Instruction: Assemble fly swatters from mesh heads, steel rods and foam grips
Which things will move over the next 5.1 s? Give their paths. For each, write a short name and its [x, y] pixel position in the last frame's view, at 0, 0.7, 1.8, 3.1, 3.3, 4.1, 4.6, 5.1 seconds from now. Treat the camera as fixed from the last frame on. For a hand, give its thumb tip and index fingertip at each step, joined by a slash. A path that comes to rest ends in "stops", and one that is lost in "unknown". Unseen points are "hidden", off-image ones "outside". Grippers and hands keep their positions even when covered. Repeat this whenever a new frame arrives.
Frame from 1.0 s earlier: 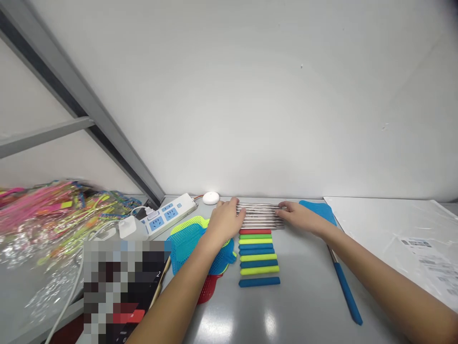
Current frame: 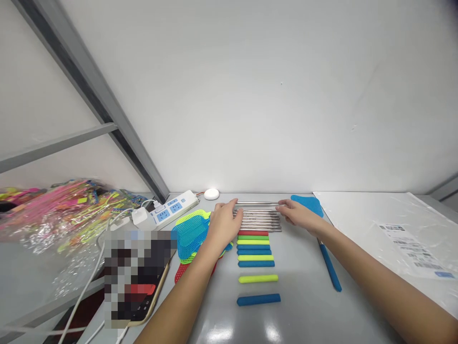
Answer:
telescopic steel rod: [257, 204] [335, 268] [291, 292] [340, 299] [335, 300] [313, 314] [330, 305] [292, 307]
blue foam grip: [258, 299] [270, 315] [273, 299] [255, 310] [256, 306] [266, 309] [297, 305] [242, 302]
left hand: [240, 209]/[238, 199] [266, 324]/[263, 320] [269, 312]/[271, 304] [261, 316]/[252, 323] [262, 313]/[253, 320] [269, 322]/[263, 319] [295, 280]/[302, 272] [228, 304]/[232, 319]
right hand: [277, 205]/[278, 205] [368, 225]/[361, 227] [293, 303]/[284, 300] [327, 303]/[311, 297] [323, 299]/[308, 296] [295, 314]/[284, 306] [317, 288]/[307, 281] [308, 288]/[287, 292]

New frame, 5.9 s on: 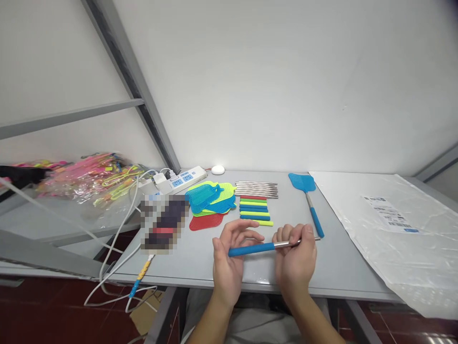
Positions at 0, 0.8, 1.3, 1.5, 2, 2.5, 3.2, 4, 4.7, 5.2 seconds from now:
telescopic steel rod: [285, 244] [286, 233] [197, 209] [196, 214] [201, 215] [226, 220] [285, 239] [291, 244] [289, 241] [290, 244]
blue foam grip: [251, 249] [260, 235] [195, 228] [193, 231] [197, 233] [218, 240] [271, 254] [275, 257] stops
blue mesh swatter head: [202, 195] [202, 195] [202, 195] [197, 199] [203, 200] [271, 195] [322, 211] [331, 212] [343, 227] [330, 222]
left hand: [214, 235]/[249, 226] [249, 225]/[262, 222] [201, 224]/[205, 241] [196, 225]/[199, 244] [203, 224]/[211, 226] [228, 230]/[232, 239] [283, 247]/[286, 256] [286, 251]/[290, 263] [284, 249]/[287, 261] [285, 254]/[289, 262]
right hand: [307, 227]/[294, 247] [307, 217]/[292, 236] [212, 207]/[209, 206] [200, 197]/[203, 192] [200, 199]/[203, 186] [274, 189]/[278, 196] [326, 219]/[323, 214] [335, 223]/[334, 216] [333, 233]/[325, 241] [322, 229]/[315, 242]

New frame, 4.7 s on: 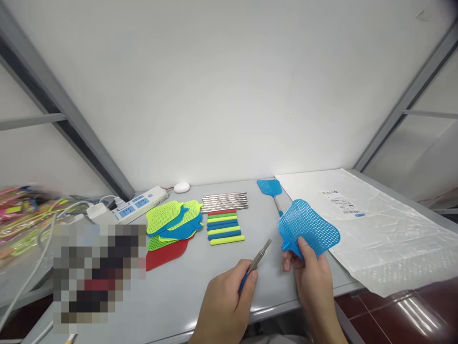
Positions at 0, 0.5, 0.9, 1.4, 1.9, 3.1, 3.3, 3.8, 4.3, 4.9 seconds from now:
telescopic steel rod: [258, 257] [260, 261] [248, 256] [241, 251] [243, 252] [244, 252] [243, 254] [244, 264] [243, 296] [248, 271]
blue foam grip: [243, 281] [244, 284] hidden hidden hidden [216, 263] hidden hidden hidden hidden
blue mesh swatter head: [307, 228] [295, 226] [284, 215] [286, 217] [294, 218] [290, 222] [290, 228] [291, 234] [286, 254] [303, 225]
left hand: [253, 270]/[259, 282] [255, 275]/[261, 283] [239, 269]/[246, 254] [230, 260]/[236, 246] [230, 263]/[237, 248] [231, 265]/[238, 248] [230, 265]/[236, 249] [228, 279]/[237, 262] unknown
right hand: [299, 237]/[294, 247] [289, 236]/[285, 251] [274, 231]/[272, 247] [276, 232]/[268, 247] [284, 230]/[278, 238] [279, 238]/[273, 260] [273, 241]/[275, 268] [266, 254]/[268, 273] [242, 281]/[242, 286] [258, 246]/[267, 263]

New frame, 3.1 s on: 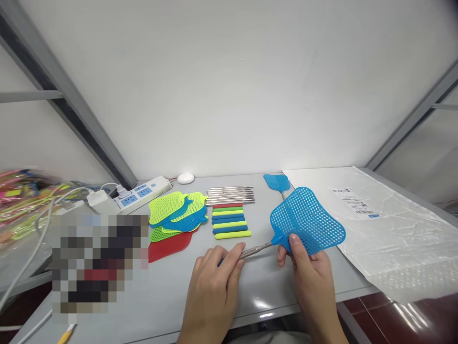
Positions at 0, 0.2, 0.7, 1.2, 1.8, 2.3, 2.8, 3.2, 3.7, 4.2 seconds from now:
telescopic steel rod: [252, 250] [251, 252] [253, 263] [253, 298] [259, 272] [265, 267] [295, 255] [312, 250] [357, 245] [343, 247]
blue foam grip: [223, 260] hidden hidden hidden hidden [149, 325] [190, 300] [168, 283] [203, 301] [171, 265]
blue mesh swatter head: [306, 221] [306, 228] [307, 234] [302, 256] [323, 226] [374, 233] [412, 217] [447, 215] outside hidden
left hand: [238, 263]/[245, 245] [238, 263]/[244, 247] [236, 279]/[245, 261] unknown
right hand: [292, 238]/[285, 261] [286, 240]/[287, 270] [278, 255]/[279, 275] [252, 283]/[251, 287] [271, 245]/[279, 264] [298, 236]/[306, 268] [252, 259]/[265, 284] [298, 238]/[310, 267] [281, 247]/[302, 275] [331, 231]/[338, 263]

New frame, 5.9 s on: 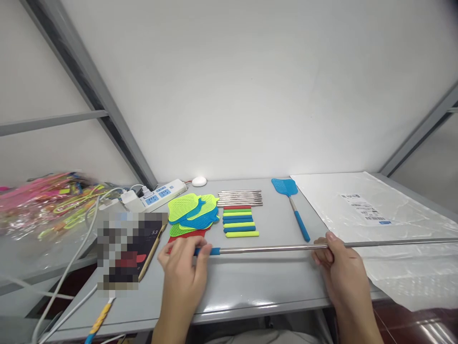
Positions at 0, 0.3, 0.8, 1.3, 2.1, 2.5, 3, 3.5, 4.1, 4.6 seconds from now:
telescopic steel rod: [336, 246] [331, 245] [332, 248] [338, 242] [336, 238] [345, 245] [297, 246] [286, 243] [288, 246] [278, 248]
blue foam grip: [200, 251] [190, 258] [193, 251] [195, 247] [193, 243] [221, 245] [178, 247] [170, 248] [196, 250] [186, 247]
blue mesh swatter head: hidden hidden hidden hidden hidden hidden [427, 247] [424, 242] [415, 248] [414, 254]
left hand: [211, 247]/[209, 248] [176, 250]/[174, 247] [193, 245]/[195, 241] [185, 243]/[196, 235] [188, 242]/[192, 230] [219, 242]/[224, 239] [171, 248]/[179, 237] [162, 248]/[169, 240] [187, 248]/[194, 242] [179, 247]/[189, 239]
right hand: [322, 234]/[332, 265] [316, 238]/[322, 265] [307, 240]/[308, 255] [309, 239]/[308, 245] [309, 236]/[307, 233] [277, 244]/[275, 239] [299, 242]/[293, 237] [324, 236]/[320, 233] [312, 241]/[311, 239] [323, 240]/[306, 236]

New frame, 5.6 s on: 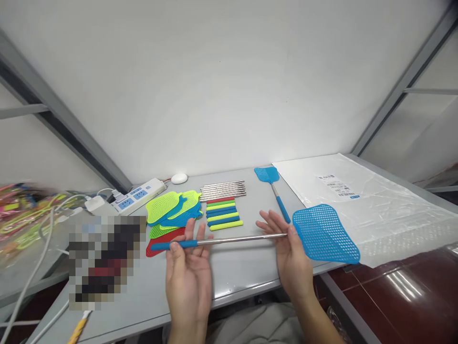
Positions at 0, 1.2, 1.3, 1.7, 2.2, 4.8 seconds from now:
telescopic steel rod: [240, 239] [244, 234] [243, 235] [254, 247] [258, 248] [302, 223]
blue foam grip: [175, 246] [209, 240] [207, 244] [227, 263] [234, 261] [296, 249]
blue mesh swatter head: [324, 234] [292, 225] [290, 228] [299, 224] [308, 224] [301, 178]
left hand: [179, 244]/[187, 238] [213, 238]/[217, 234] [210, 239]/[214, 235] [225, 267]/[226, 267] [228, 263]/[230, 271] [174, 238]/[176, 234]
right hand: [295, 227]/[272, 215] [281, 227]/[268, 215] [279, 227]/[268, 215] [270, 234]/[269, 223] [260, 243]/[257, 239] [300, 207]/[293, 213]

